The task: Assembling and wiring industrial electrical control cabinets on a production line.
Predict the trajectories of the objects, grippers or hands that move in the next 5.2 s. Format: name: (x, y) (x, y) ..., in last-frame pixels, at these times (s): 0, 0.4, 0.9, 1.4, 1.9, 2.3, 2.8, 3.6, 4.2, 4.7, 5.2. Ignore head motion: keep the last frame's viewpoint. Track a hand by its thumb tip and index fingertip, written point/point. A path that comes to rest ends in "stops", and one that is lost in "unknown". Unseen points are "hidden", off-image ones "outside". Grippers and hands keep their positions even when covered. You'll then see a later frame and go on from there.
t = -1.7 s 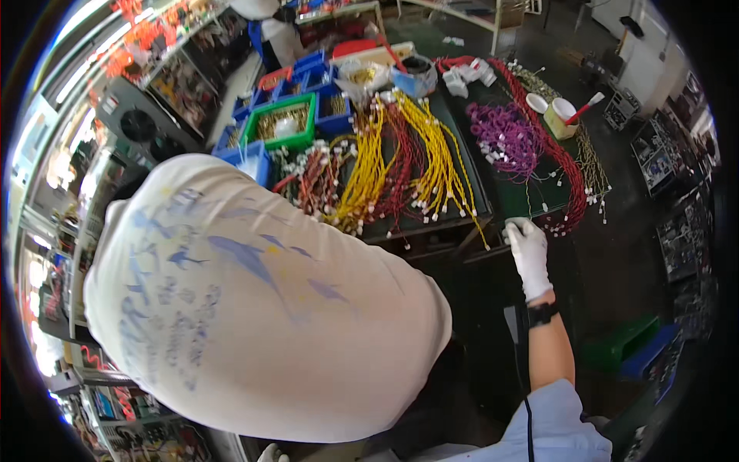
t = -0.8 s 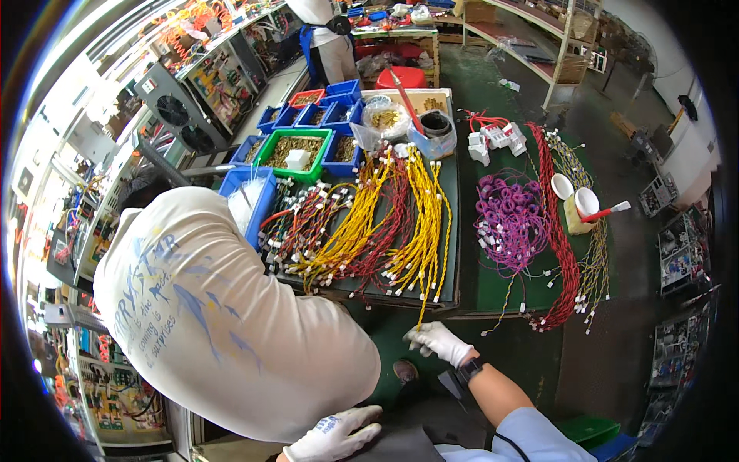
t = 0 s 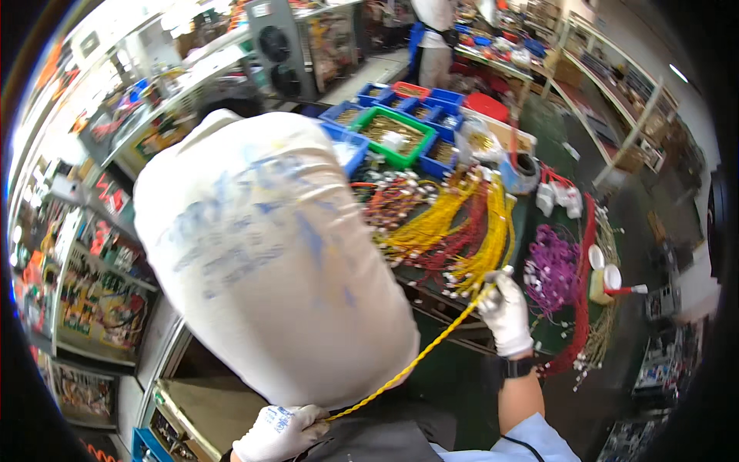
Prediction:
yellow twisted wire: (425, 351) (261, 414) (159, 358) (178, 345) (171, 323) (167, 310) (163, 294) (142, 304) (144, 302) (144, 291) hidden
left hand: (326, 424)/(326, 416) (211, 426)/(216, 414) (163, 410)/(165, 403) (157, 397)/(145, 381) (99, 379)/(96, 373) (102, 384)/(101, 379) (108, 377)/(108, 374) (128, 293)/(130, 287) (137, 289)/(139, 284) (137, 305)/(129, 298) (163, 376)/(159, 368)
right hand: (507, 274)/(495, 279) (438, 343)/(420, 361) (141, 304)/(149, 287) (152, 305)/(156, 308) (162, 303)/(167, 300) (164, 300)/(164, 298) (167, 300)/(173, 300) (145, 264)/(146, 259) (132, 264)/(131, 264) (132, 244)/(132, 239) (112, 235)/(110, 230)

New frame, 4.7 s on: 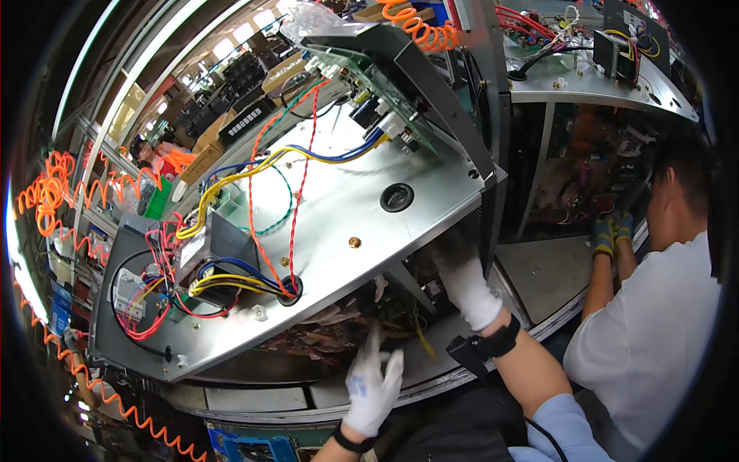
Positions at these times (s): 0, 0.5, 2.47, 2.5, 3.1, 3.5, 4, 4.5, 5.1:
red and black twisted wire: hidden hidden hidden hidden hidden hidden outside (387, 456) (404, 383)
left hand: (400, 356)/(376, 332) (377, 438)/(370, 421) unknown
right hand: (425, 248)/(422, 235) (380, 213)/(371, 197) unknown

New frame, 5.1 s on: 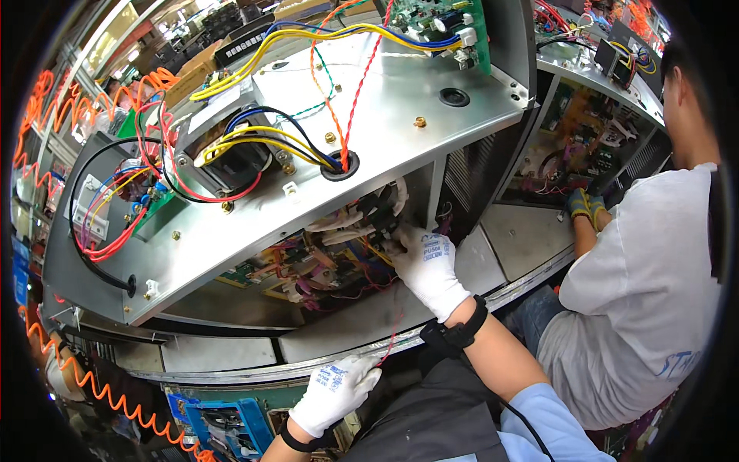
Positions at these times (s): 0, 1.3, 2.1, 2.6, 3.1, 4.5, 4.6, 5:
red and black twisted wire: (396, 323) (426, 308) (410, 273) (412, 299) (419, 288) hidden hidden hidden
left hand: (377, 375)/(377, 360) (390, 361)/(395, 357) (379, 263)/(381, 260) (389, 257)/(388, 249) (398, 251)/(395, 244) (401, 258)/(407, 229) (401, 255)/(408, 229) (395, 250)/(409, 226)
right hand: (391, 246)/(397, 239) (407, 349)/(392, 333) (435, 234)/(429, 223) (412, 235)/(423, 206) (430, 231)/(425, 206) (433, 229)/(419, 211) stops

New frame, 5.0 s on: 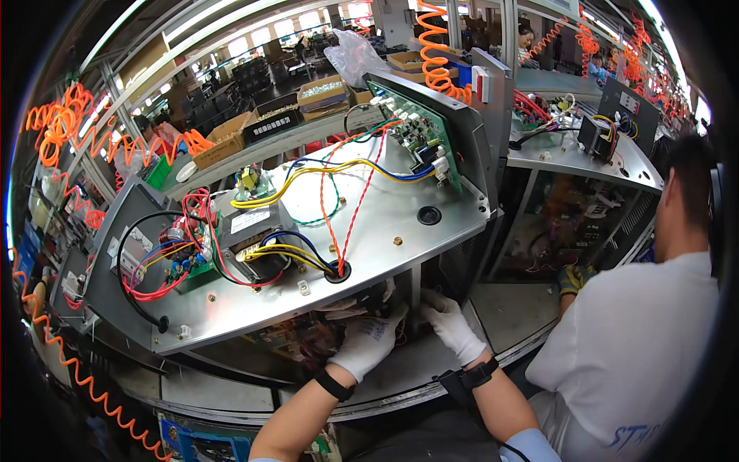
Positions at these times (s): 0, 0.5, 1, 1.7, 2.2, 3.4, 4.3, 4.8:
red and black twisted wire: hidden hidden (481, 308) (543, 234) (562, 212) hidden hidden hidden
left hand: (389, 325)/(403, 305) (410, 335)/(401, 307) (386, 367)/(382, 342) (400, 344)/(400, 321) (405, 380)/(405, 350) (414, 286)/(421, 244) (421, 236)/(420, 226) (437, 205)/(450, 182)
right hand: (423, 307)/(413, 294) (425, 305)/(421, 294) (548, 305)/(539, 302) (619, 198)/(610, 187) (645, 184)/(635, 176) (434, 256)/(430, 238) (459, 265)/(448, 254) (445, 266)/(448, 255)

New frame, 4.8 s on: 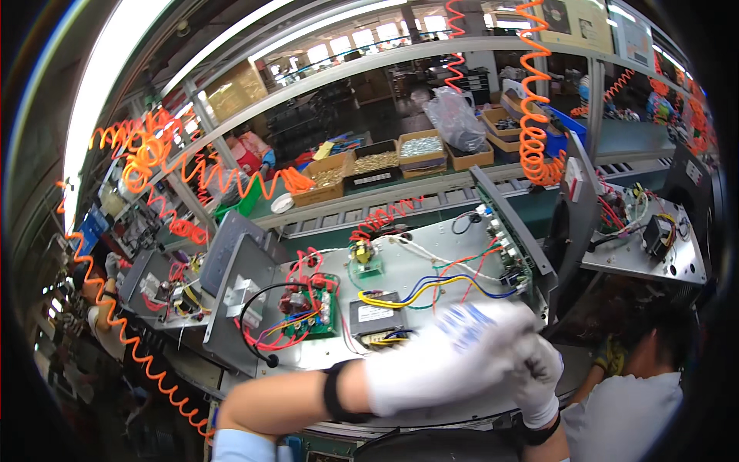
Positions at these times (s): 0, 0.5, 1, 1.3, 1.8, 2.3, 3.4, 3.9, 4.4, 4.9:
red and black twisted wire: hidden (498, 344) (492, 350) (490, 341) (499, 362) (519, 344) (490, 305) (483, 280) (473, 291) (475, 298)
left hand: (510, 342)/(524, 324) (396, 248)/(406, 233) (401, 244)/(404, 240) (451, 283)/(464, 270) (463, 275)/(470, 268) (476, 269)/(480, 257) (489, 236)/(492, 237) (486, 251)/(486, 249) (490, 258)/(488, 265) (494, 268)/(495, 270)
right hand: (506, 363)/(510, 354) (491, 352)/(488, 355) (487, 355)/(488, 354) (498, 357)/(495, 354) (530, 347)/(528, 342) (541, 365)/(540, 358) (535, 352)/(539, 333) (573, 297)/(562, 282) (575, 299)/(559, 286) (571, 307)/(562, 288)

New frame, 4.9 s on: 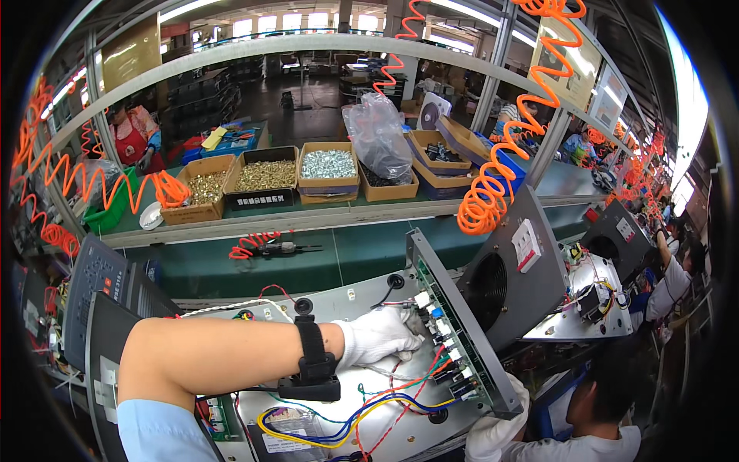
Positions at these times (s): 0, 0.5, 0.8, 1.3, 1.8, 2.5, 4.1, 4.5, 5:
red and black twisted wire: (394, 375) (404, 371) (408, 370) (409, 369) (418, 394) stops
left hand: (419, 345)/(419, 343) (425, 335)/(417, 333) (429, 337)/(424, 344) (424, 336)/(420, 341) (420, 347)/(407, 338) (435, 374)/(411, 364) outside outside/(140, 444) outside
right hand: (521, 405)/(506, 377) (526, 406)/(509, 374) (527, 406)/(513, 376) (520, 403)/(513, 374) (510, 402)/(511, 381) (504, 444)/(514, 414) outside/(448, 446) outside outside

